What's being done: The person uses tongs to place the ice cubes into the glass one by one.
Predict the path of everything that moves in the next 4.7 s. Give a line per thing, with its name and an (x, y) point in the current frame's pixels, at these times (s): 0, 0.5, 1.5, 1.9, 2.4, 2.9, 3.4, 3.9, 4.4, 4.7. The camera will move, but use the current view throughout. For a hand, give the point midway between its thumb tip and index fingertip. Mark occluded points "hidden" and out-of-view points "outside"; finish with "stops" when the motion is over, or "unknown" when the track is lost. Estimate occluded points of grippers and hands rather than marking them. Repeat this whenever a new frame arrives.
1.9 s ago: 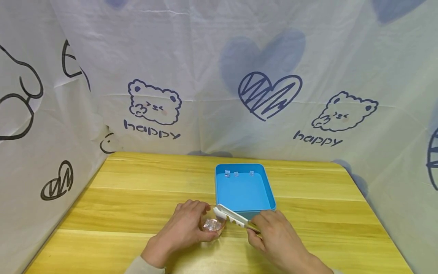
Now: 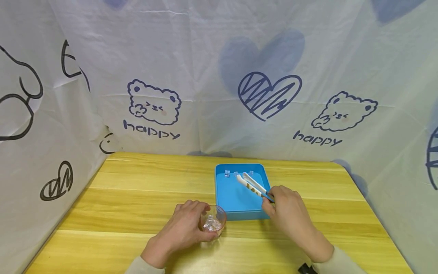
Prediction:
white-tipped tongs: (255, 187) (262, 187) (262, 187) (262, 186) (259, 179) (259, 183) (258, 189) (256, 193) (243, 207) (236, 220)
clear ice cube: (251, 173) (251, 173) (251, 173) (251, 173) (251, 173) (252, 177) (249, 181) (243, 184) (223, 195) (213, 212)
right hand: (264, 197) (269, 196) (268, 194) (267, 192) (263, 184) (263, 189) (265, 196) (266, 200) (255, 214) (247, 225)

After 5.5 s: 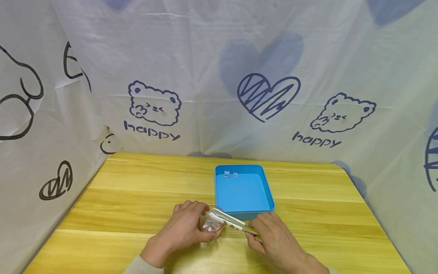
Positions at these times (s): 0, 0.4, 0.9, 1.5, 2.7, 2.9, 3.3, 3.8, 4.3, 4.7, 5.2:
white-tipped tongs: (234, 222) (234, 222) (234, 223) (243, 199) (248, 182) (247, 182) (246, 182) (245, 181) (248, 183) (251, 187) (248, 189)
right hand: (245, 227) (245, 227) (245, 226) (253, 205) (253, 188) (252, 188) (251, 187) (251, 187) (254, 189) (257, 193) (257, 198)

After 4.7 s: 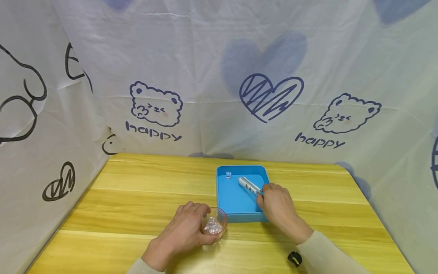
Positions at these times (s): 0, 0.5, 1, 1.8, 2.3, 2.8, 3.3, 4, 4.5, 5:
white-tipped tongs: (253, 188) (250, 191) (246, 200) (236, 220) (236, 223) (237, 223) (236, 224) (238, 213) (247, 187) (242, 185)
clear ice cube: (240, 180) (234, 180) (226, 187) (212, 210) (213, 213) (212, 217) (208, 223) hidden hidden hidden
right hand: (259, 194) (259, 199) (256, 207) (248, 226) (247, 228) (248, 228) (247, 229) (249, 217) (255, 195) (249, 191)

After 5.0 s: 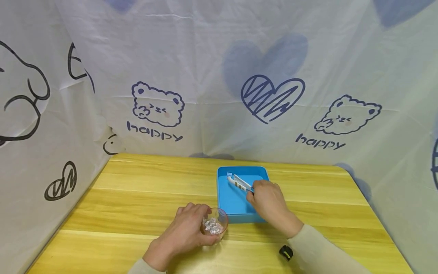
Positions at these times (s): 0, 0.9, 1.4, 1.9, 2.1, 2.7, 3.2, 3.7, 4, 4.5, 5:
white-tipped tongs: (243, 185) (238, 182) (242, 183) (247, 187) (248, 191) (240, 217) (239, 221) stops
clear ice cube: (229, 176) (230, 176) (233, 176) (235, 179) (234, 181) (222, 206) (221, 211) (219, 214) (219, 214) (217, 221) hidden
right hand: (250, 192) (245, 188) (249, 189) (255, 195) (257, 199) (252, 225) (251, 228) stops

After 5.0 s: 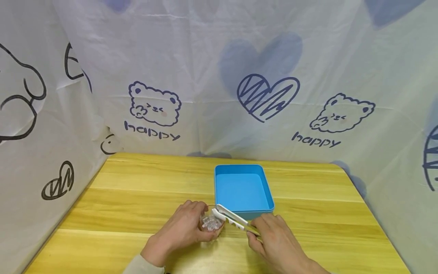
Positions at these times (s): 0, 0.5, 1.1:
white-tipped tongs: (235, 219) (286, 183) (336, 194)
right hand: (247, 226) (289, 194) (333, 202)

